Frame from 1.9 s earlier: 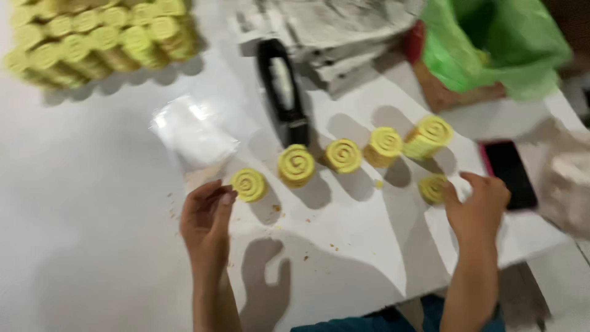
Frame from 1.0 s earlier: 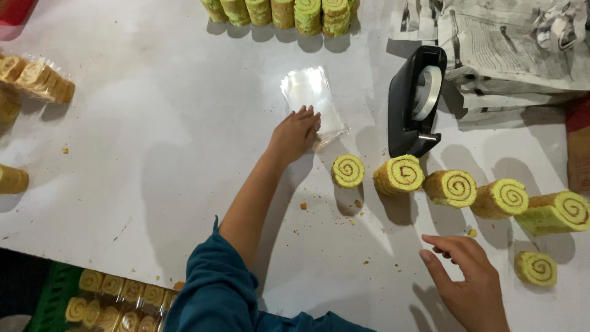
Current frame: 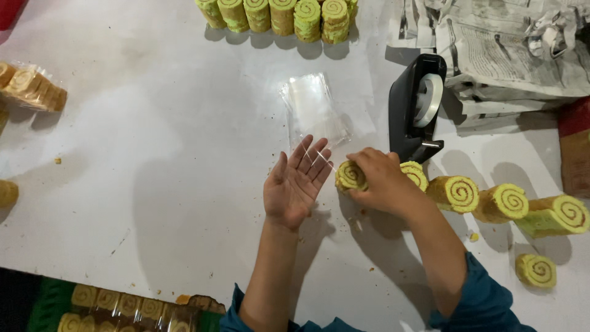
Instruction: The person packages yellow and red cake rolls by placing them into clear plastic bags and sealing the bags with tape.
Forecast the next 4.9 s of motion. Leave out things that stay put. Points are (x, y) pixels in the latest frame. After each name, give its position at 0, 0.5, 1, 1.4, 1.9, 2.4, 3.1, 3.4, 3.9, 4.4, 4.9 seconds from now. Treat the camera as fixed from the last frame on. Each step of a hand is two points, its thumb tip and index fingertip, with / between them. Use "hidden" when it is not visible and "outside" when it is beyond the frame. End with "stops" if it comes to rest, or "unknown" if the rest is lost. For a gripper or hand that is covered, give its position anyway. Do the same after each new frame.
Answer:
yellow swirl cake roll slice: (350, 176) (396, 177) (376, 185) (360, 175) (351, 175) (345, 178) (348, 184) (349, 181) (350, 183) (350, 181) (359, 181)
clear plastic bag: (307, 166) (309, 172) (348, 195) (360, 176) (350, 178) (343, 176) (351, 184) (351, 183) (352, 185) (354, 185) (359, 182)
left hand: (281, 154)/(309, 138) (287, 162)/(314, 144) (343, 193)/(357, 175) (343, 180)/(346, 164) (343, 178)/(339, 162) (350, 181)/(340, 166) (353, 188)/(342, 168) (356, 192)/(344, 170) (358, 191)/(348, 170) (358, 192)/(347, 168) (362, 197)/(346, 163)
right hand: (351, 196)/(349, 158) (384, 195)/(396, 156) (356, 202)/(389, 162) (374, 173)/(375, 156) (354, 178)/(366, 162) (351, 176)/(359, 165) (378, 181)/(385, 187) (362, 193)/(370, 201) (358, 194)/(370, 205) (360, 218)/(365, 200) (369, 189)/(373, 176)

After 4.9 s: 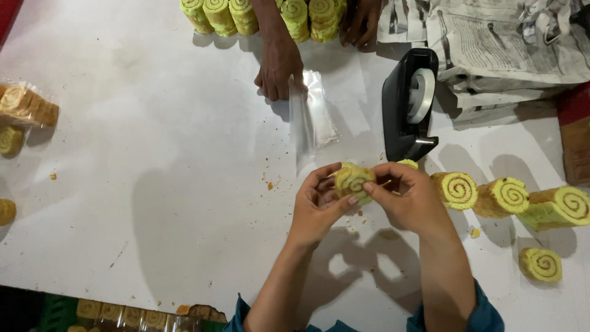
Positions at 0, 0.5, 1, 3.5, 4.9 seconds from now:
yellow swirl cake roll slice: (355, 184) (356, 182) (331, 174) (345, 222) (397, 219)
stack of clear plastic bags: (313, 118) (313, 118) (313, 118) (544, 141) (516, 155)
clear plastic bag: (355, 184) (359, 182) (336, 175) (347, 223) (397, 217)
left hand: (358, 200)/(340, 165) (355, 195)/(340, 176) (329, 188)/(316, 172) (343, 234)/(332, 212) (392, 221)/(382, 208)
right hand: (366, 190)/(369, 177) (365, 182)/(370, 175) (488, 108)/(480, 108) (561, 145)/(553, 129) (401, 223)/(403, 217)

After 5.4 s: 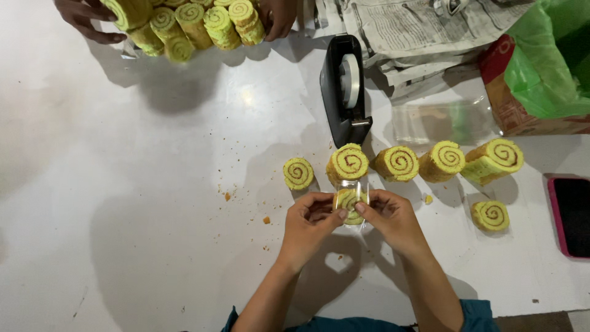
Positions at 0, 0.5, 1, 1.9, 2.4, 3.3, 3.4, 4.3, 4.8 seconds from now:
yellow swirl cake roll slice: (350, 206) (334, 195) (333, 193) (332, 192) (334, 194) (340, 202) (342, 204) (362, 211) (493, 210)
clear plastic bag: (351, 204) (338, 195) (334, 193) (335, 192) (335, 193) (340, 202) (342, 203) (362, 211) (493, 210)
piece of clear tape: hidden hidden hidden (362, 124) (363, 127) (345, 198) (346, 198) hidden hidden
left hand: (347, 211)/(336, 198) (333, 201)/(321, 188) (332, 202)/(319, 188) (330, 199)/(319, 188) (332, 202)/(319, 189) (340, 211)/(335, 196) (342, 212)/(336, 196) (361, 223)/(346, 202) (364, 228)/(364, 217)
right hand: (355, 205)/(356, 202) (383, 131)/(391, 127) (360, 120)/(362, 117) (362, 135)/(365, 137) (363, 134)/(368, 138) (350, 217)/(345, 190) (351, 214)/(348, 183) (364, 220)/(374, 202) (497, 208)/(506, 210)

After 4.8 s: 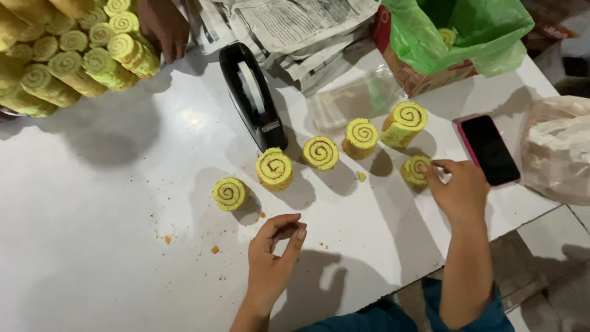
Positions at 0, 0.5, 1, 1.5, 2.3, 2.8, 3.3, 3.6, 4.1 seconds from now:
clear plastic bag: hidden hidden hidden (352, 96) (325, 239) (330, 256) (340, 238) (331, 223) (316, 231)
left hand: (300, 230)/(300, 220) (320, 242)/(320, 230) (307, 237)/(308, 226) (302, 237)/(305, 226) (279, 286)/(300, 233) (290, 262)/(289, 253) (285, 260)/(288, 244) (286, 238)/(293, 227) (277, 227)/(289, 214)
right hand: (422, 166)/(432, 164) (344, 110)/(379, 106) (344, 109)/(377, 89) (358, 96)/(378, 91) (341, 242)/(316, 251) (349, 237)/(351, 232) (378, 223)/(375, 215) (360, 212)/(357, 208) (441, 206)/(423, 199)

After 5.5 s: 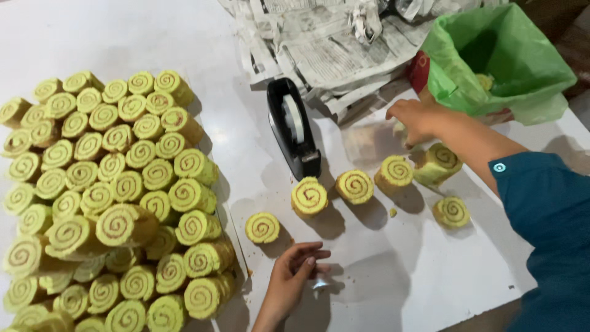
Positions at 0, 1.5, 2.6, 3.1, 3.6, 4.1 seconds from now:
stack of clear plastic bags: (380, 140) (394, 99) (431, 249) (427, 266) stops
clear plastic bag: (346, 277) (350, 270) (318, 265) (332, 274) (336, 283) (311, 284)
left hand: (313, 257)/(320, 246) (312, 254)/(320, 245) (287, 258)/(290, 239) (296, 265)/(298, 248) (296, 295)/(290, 276) (233, 326)/(228, 313)
right hand: (407, 150)/(388, 119) (435, 101)/(417, 96) (438, 268)/(458, 235) (447, 267)/(464, 241) (371, 254)/(371, 249) (380, 245)/(376, 235)

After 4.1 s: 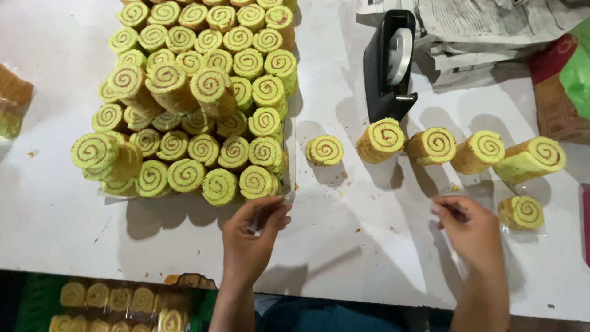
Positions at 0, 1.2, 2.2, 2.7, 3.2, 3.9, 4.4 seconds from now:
yellow swirl cake roll slice: (324, 150) (324, 150) (322, 151) (363, 126) (368, 178) (355, 174) (344, 181)
clear plastic bag: (360, 214) (344, 204) (260, 193) (267, 189) (326, 200) (330, 195) (339, 182)
left hand: (284, 212)/(282, 200) (315, 220)/(346, 174) (258, 206)/(260, 163) (281, 213)/(274, 162) (291, 170)/(358, 166) (321, 185)/(346, 166) (338, 186)/(343, 167)
right hand: (435, 211)/(434, 202) (387, 194)/(389, 191) (345, 167)/(316, 146) (352, 144)/(365, 107) (356, 191)/(379, 165) (351, 199)/(368, 156) (339, 206)/(361, 168)

